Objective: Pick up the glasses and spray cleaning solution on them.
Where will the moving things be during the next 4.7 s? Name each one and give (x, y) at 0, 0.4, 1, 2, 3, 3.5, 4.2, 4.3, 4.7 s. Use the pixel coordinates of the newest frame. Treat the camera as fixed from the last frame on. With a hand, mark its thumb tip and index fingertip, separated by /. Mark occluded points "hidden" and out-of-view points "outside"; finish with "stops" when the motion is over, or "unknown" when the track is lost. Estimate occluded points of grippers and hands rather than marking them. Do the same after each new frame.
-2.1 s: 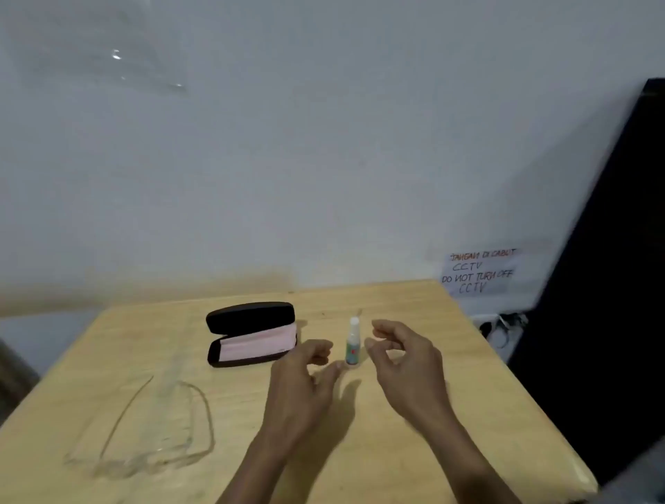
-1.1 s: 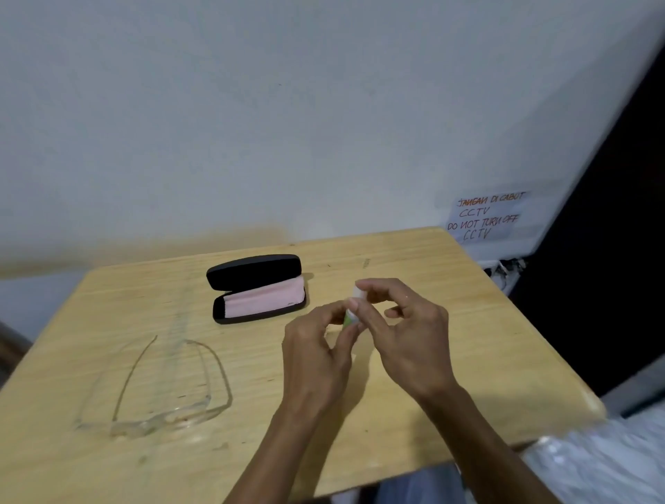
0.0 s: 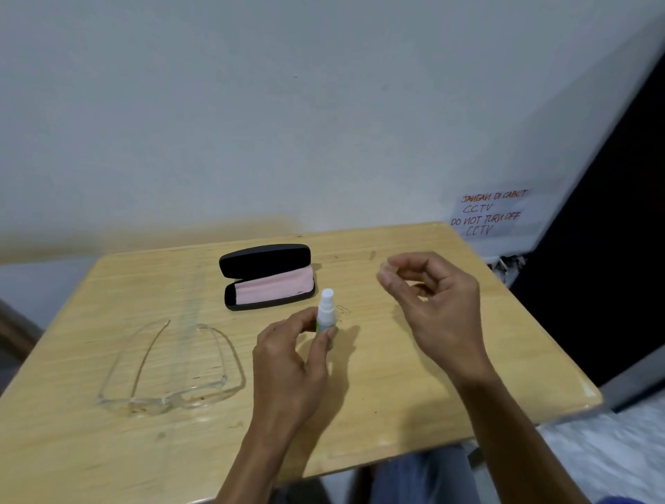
small spray bottle with green label: (325, 317) (328, 318) (326, 321) (292, 360) (359, 355) (360, 324) (320, 338) (312, 335) (309, 325)
clear-framed glasses: (171, 386) (171, 386) (171, 386) (187, 379) (223, 334) (264, 328) (270, 315) stops
left hand: (330, 330)/(329, 311) (334, 328)/(328, 311) (333, 332)/(329, 314) (177, 406)/(177, 382) (203, 333)/(200, 352) (260, 326)/(260, 341) (255, 312)/(258, 324) stops
right hand: (382, 275)/(388, 265) (391, 304)/(392, 299) (372, 304)/(378, 285) (308, 317)/(292, 297) (354, 310)/(336, 294) (360, 314)/(345, 279) (298, 316)/(292, 264) (292, 311)/(283, 262) (290, 299)/(283, 270)

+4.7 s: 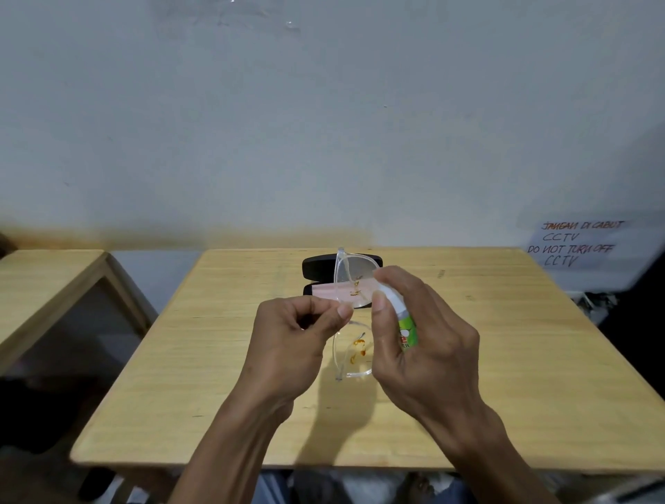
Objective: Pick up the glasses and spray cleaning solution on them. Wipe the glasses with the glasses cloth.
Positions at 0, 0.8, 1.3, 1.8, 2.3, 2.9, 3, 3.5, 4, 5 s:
small spray bottle with green label: (401, 318) (408, 358) (404, 338) (393, 330) (391, 296) (429, 303) (443, 301) (473, 280) (461, 291) (454, 282)
clear-framed glasses: (353, 314) (342, 280) (332, 272) (330, 277) (334, 294) (326, 293) (312, 292) (322, 308) (317, 316) (308, 315)
left hand: (350, 305)/(352, 313) (333, 269)/(331, 286) (319, 268)/(322, 283) (318, 273)/(320, 285) (322, 291)/(326, 303) (313, 291)/(316, 301) (298, 290)/(302, 300) (312, 300)/(310, 307) (308, 309)/(308, 316) (301, 310)/(300, 316)
right hand: (385, 295)/(381, 270) (385, 342)/(379, 312) (389, 302)/(370, 290) (383, 293)/(373, 285) (385, 255)/(374, 253) (427, 271)/(418, 250) (443, 271)/(438, 249) (465, 263)/(480, 247) (455, 275)/(463, 269) (417, 267)/(424, 253)

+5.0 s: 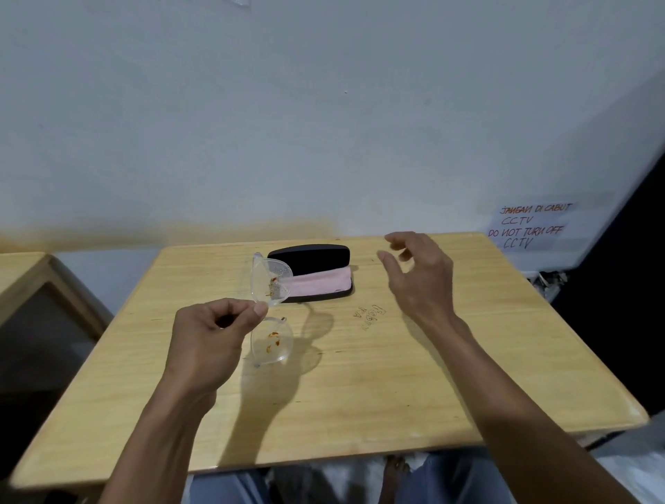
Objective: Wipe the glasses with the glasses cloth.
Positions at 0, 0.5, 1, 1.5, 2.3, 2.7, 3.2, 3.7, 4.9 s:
clear-framed glasses: (270, 310) (251, 313) (251, 309) (287, 319) (315, 334) (318, 336) (314, 335) (314, 333) (314, 322)
pink glasses cloth: (317, 284) (317, 284) (307, 278) (307, 259) (324, 299) (325, 306) (321, 306) (317, 294) (327, 293)
left hand: (264, 305)/(263, 312) (244, 308)/(245, 316) (244, 305)/(246, 312) (284, 310)/(282, 324) (316, 315)/(321, 322) (318, 316)/(324, 331) (318, 314)/(323, 324) (318, 311)/(325, 322) (308, 305)/(313, 321)
right hand: (382, 255)/(388, 241) (341, 270)/(356, 264) (343, 266)/(347, 273) (329, 233)/(336, 244) (336, 275)/(332, 271) (324, 281)/(322, 269) (320, 288)/(321, 277) (315, 303)/(321, 279) (324, 283)/(333, 277)

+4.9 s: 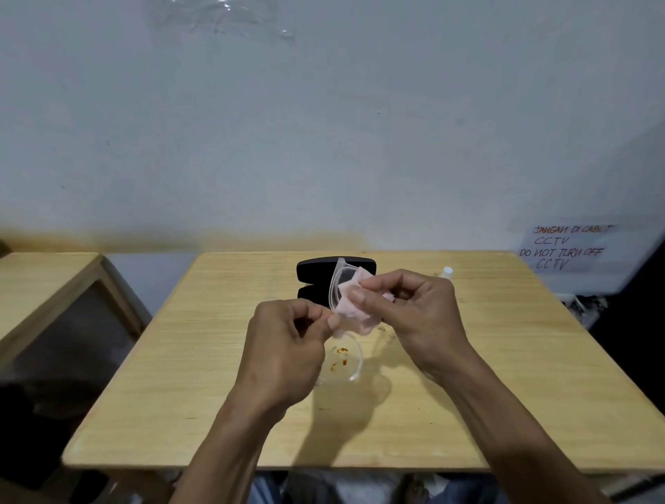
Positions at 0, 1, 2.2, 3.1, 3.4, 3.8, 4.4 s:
clear-framed glasses: (342, 330) (347, 330) (357, 325) (352, 324) (360, 321) (340, 309) (351, 286)
pink glasses cloth: (361, 302) (368, 301) (359, 281) (372, 293) (379, 288) (386, 287) (372, 312)
left hand: (337, 314)/(341, 329) (346, 314)/(347, 332) (353, 309)/(354, 325) (350, 305)/(353, 318) (355, 312)/(354, 331) (332, 301)/(334, 313) (344, 283)/(343, 294)
right hand: (353, 294)/(362, 288) (356, 308)/(369, 295) (345, 284)/(362, 274) (362, 307)/(370, 287) (372, 276)/(372, 255) (407, 263)/(399, 261) (389, 291)/(375, 290)

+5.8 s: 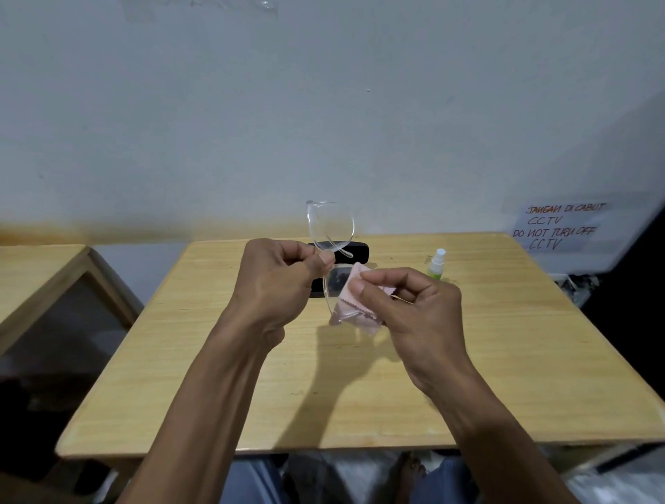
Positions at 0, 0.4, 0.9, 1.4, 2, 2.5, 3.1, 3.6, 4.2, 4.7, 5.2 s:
clear-framed glasses: (335, 258) (344, 255) (352, 258) (339, 252) (340, 259) (347, 254) (351, 254) (338, 252) (346, 256) (348, 250) (352, 252)
pink glasses cloth: (359, 299) (351, 299) (361, 299) (368, 296) (365, 298) (360, 295) (371, 289) (371, 299) (371, 299) (365, 292) (367, 288)
left hand: (331, 253)/(330, 268) (338, 256)/(339, 269) (344, 262)/(347, 273) (333, 248)/(334, 262) (335, 256)/(335, 271) (342, 254)/(343, 266) (347, 259)/(348, 270) (333, 250)/(333, 263) (339, 255)/(338, 269) (341, 251)/(342, 263) (348, 256)/(350, 267)
right hand: (356, 284)/(363, 276) (337, 289)/(356, 278) (353, 275)/(371, 273) (363, 281)/(373, 279) (349, 303)/(359, 283) (340, 291)/(359, 279) (356, 275)/(374, 264) (361, 288)/(373, 284) (354, 298)/(376, 272) (348, 288)/(367, 271) (352, 276)/(373, 265)

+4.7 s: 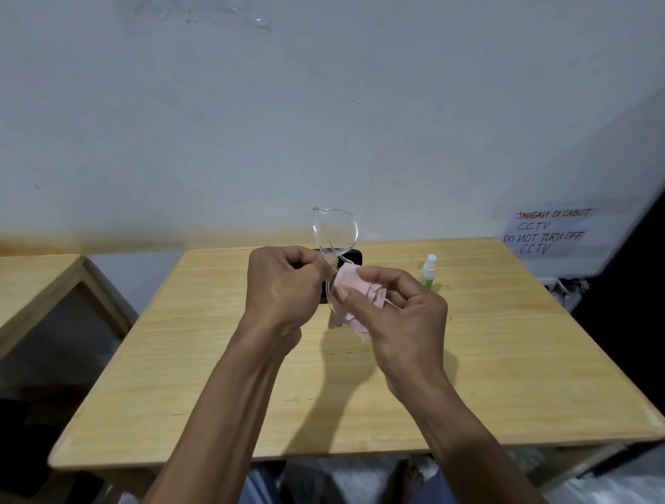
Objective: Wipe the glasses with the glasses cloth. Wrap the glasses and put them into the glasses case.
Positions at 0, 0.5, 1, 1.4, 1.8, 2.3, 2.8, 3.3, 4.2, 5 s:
clear-framed glasses: (338, 258) (341, 259) (344, 282) (329, 294) (266, 325) (263, 363) (239, 350) stops
pink glasses cloth: (355, 298) (358, 294) (367, 311) (384, 288) (405, 315) (409, 342) (377, 355) (383, 372) (377, 363) (376, 346)
left hand: (332, 258)/(333, 271) (339, 263)/(341, 274) (339, 276)/(334, 292) (322, 285)/(318, 302) (248, 319)/(251, 324) (249, 356)/(252, 361) (324, 357)/(314, 331) (356, 335)/(361, 337) (369, 339)/(367, 347) (368, 339)/(373, 345)
right hand: (339, 294)/(357, 278) (343, 283)/(364, 271) (362, 287)/(372, 282) (393, 260)/(397, 264) (414, 287)/(418, 287) (416, 315)/(417, 313) (392, 344)/(382, 323) (382, 344)/(379, 344) (390, 308)/(381, 324) (403, 297)/(396, 304)

